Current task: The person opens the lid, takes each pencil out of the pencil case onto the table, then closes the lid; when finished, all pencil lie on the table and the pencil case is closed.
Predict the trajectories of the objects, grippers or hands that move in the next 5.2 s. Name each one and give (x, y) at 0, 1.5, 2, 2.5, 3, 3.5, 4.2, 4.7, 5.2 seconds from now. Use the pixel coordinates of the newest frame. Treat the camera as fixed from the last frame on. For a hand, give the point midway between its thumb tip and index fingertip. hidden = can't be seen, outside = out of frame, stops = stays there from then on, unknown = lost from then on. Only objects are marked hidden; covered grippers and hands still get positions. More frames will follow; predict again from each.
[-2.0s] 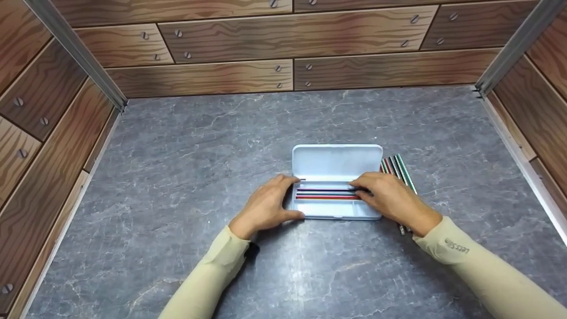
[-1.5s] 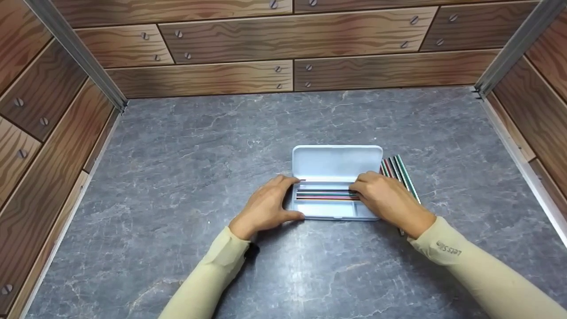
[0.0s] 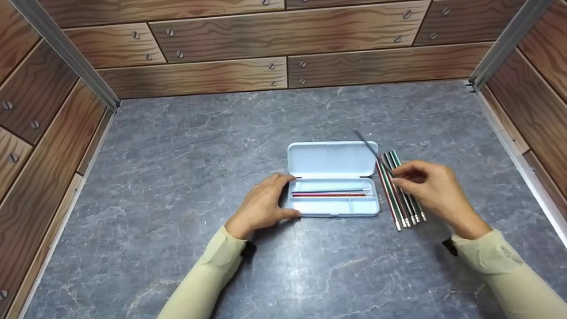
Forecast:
dark striped pencil: (379, 159) (413, 184) stops
teal pencil: (330, 191) (330, 191) (330, 191) (330, 191) (330, 191) (330, 192) (350, 164) (409, 154) (420, 180)
right hand: (398, 182) (424, 197) (388, 181) (357, 194) (355, 195) (356, 196) (376, 178) (421, 176) (430, 196)

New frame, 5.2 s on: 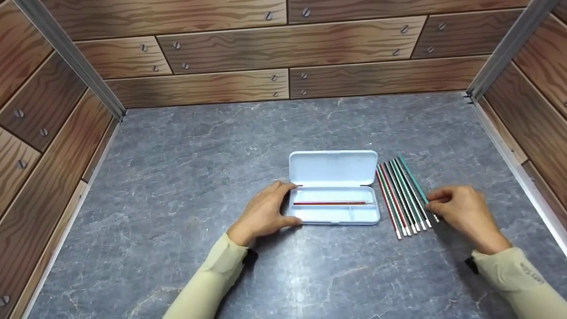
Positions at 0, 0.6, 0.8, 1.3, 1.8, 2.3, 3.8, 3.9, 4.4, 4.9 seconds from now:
red pencil: (331, 203) (331, 203) (331, 203) (331, 203) (331, 205) (331, 202) (366, 177) (379, 171) (423, 181) (423, 191)
right hand: (430, 205) (429, 209) (429, 206) (371, 198) (358, 207) (357, 206) (387, 193) (398, 188) (435, 200) (433, 206)

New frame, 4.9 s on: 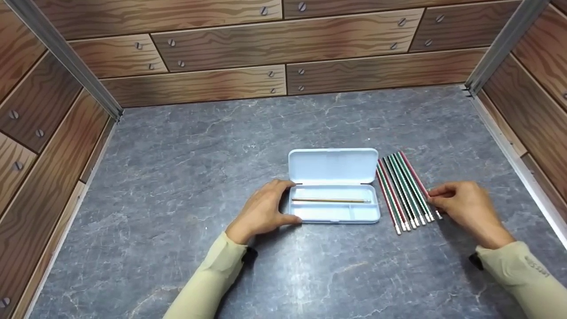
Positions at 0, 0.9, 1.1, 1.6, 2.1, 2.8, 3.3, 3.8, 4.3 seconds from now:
yellow pencil: (330, 200) (330, 200) (330, 200) (330, 200) (330, 197) (354, 174) (417, 156) (429, 179) (426, 182)
right hand: (432, 200) (391, 183) (369, 193) (358, 204) (357, 202) (385, 189) (435, 180) (442, 197) (435, 202)

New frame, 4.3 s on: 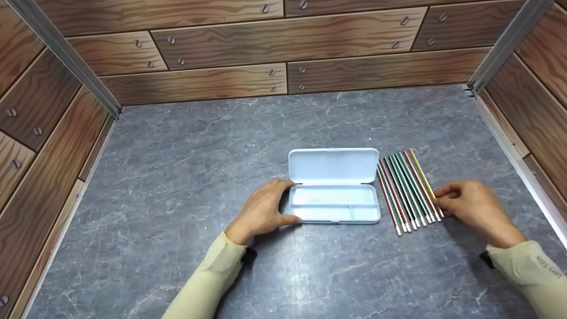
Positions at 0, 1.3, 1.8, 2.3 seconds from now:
light blue pencil case: (334, 186) (335, 185) (336, 198) (336, 201)
right hand: (436, 202) (383, 155) (381, 196) (371, 207)

